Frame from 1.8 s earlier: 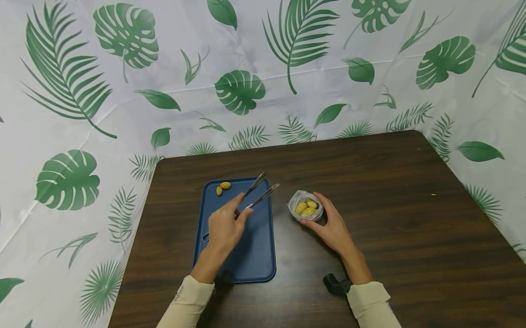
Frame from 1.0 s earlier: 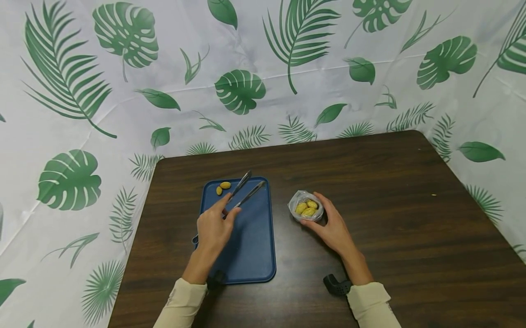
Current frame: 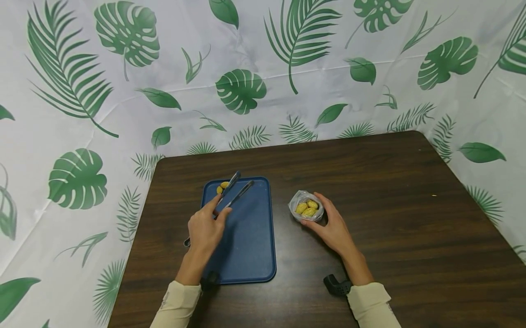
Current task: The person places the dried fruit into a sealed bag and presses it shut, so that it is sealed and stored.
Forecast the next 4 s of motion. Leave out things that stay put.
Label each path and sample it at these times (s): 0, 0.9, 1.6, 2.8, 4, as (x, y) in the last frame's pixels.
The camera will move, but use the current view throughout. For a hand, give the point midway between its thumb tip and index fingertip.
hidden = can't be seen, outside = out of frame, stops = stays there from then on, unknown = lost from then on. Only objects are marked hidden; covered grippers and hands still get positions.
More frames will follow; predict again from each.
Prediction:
metal tongs: (219, 208) (211, 208) (204, 210) (200, 212) (197, 215)
left hand: (229, 201) (219, 202) (214, 203) (209, 203) (207, 205)

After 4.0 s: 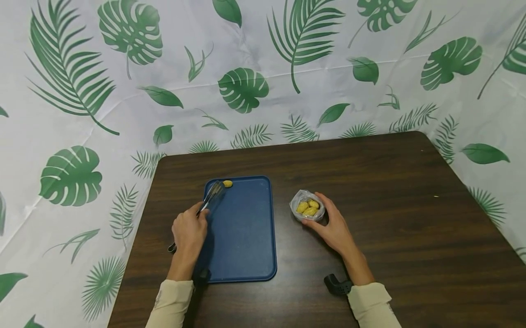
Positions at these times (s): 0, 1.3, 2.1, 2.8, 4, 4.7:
metal tongs: (198, 213) (198, 207) (212, 206) (223, 206) (247, 210) (256, 211)
yellow dried fruit: (218, 188) (219, 177) (237, 177) (250, 179) (277, 187) (289, 191)
left hand: (208, 204) (209, 197) (224, 196) (235, 198) (258, 205) (268, 207)

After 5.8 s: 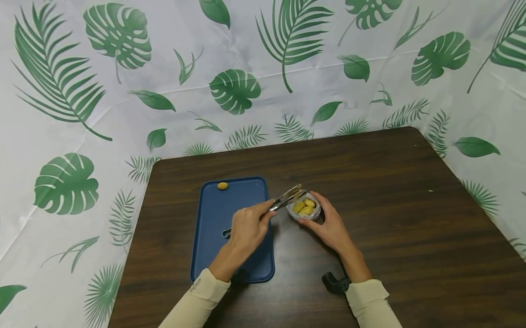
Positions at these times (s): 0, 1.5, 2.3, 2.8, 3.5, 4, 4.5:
metal tongs: (265, 211) (236, 207) (223, 207) (218, 204) (211, 203) (208, 204) (206, 205)
left hand: (278, 206) (247, 199) (233, 198) (228, 197) (221, 196) (217, 196) (215, 197)

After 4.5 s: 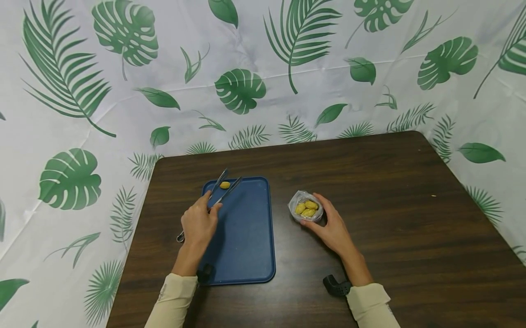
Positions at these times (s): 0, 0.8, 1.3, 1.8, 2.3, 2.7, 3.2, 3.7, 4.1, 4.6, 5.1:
metal tongs: (209, 204) (208, 207) (206, 208) (206, 211) (204, 210) (202, 207) (200, 206) (206, 205) (212, 205) (221, 206) (230, 207)
yellow dried fruit: (225, 185) (225, 185) (225, 185) (231, 186) (228, 185) (226, 179) (227, 175) (233, 174) (241, 175) (251, 177) (262, 179)
left hand: (219, 197) (217, 197) (215, 199) (218, 202) (215, 202) (213, 198) (213, 196) (217, 195) (224, 196) (233, 198) (242, 199)

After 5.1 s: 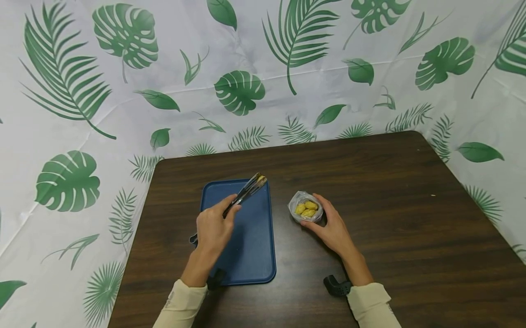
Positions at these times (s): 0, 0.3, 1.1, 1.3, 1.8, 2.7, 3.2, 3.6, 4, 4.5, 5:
metal tongs: (230, 208) (236, 208) (248, 211) (251, 212) (255, 212) (264, 216) (259, 211) (252, 214) (246, 212) (235, 214) (224, 213)
yellow dried fruit: (261, 179) (268, 182) (283, 187) (285, 188) (288, 190) (299, 196) hidden hidden hidden hidden hidden
left hand: (242, 200) (248, 202) (261, 206) (263, 206) (266, 208) (277, 212) (269, 207) (262, 208) (257, 206) (247, 205) (236, 204)

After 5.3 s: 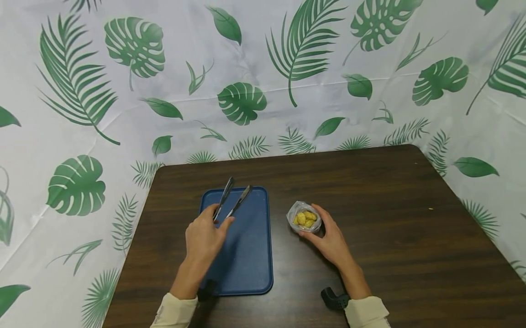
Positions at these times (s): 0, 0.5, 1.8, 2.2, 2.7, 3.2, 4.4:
metal tongs: (217, 220) (209, 221) (192, 225) (184, 229) (176, 233) (173, 238) (168, 245)
left hand: (228, 211) (220, 212) (201, 213) (194, 216) (184, 221) (179, 223) (286, 203)

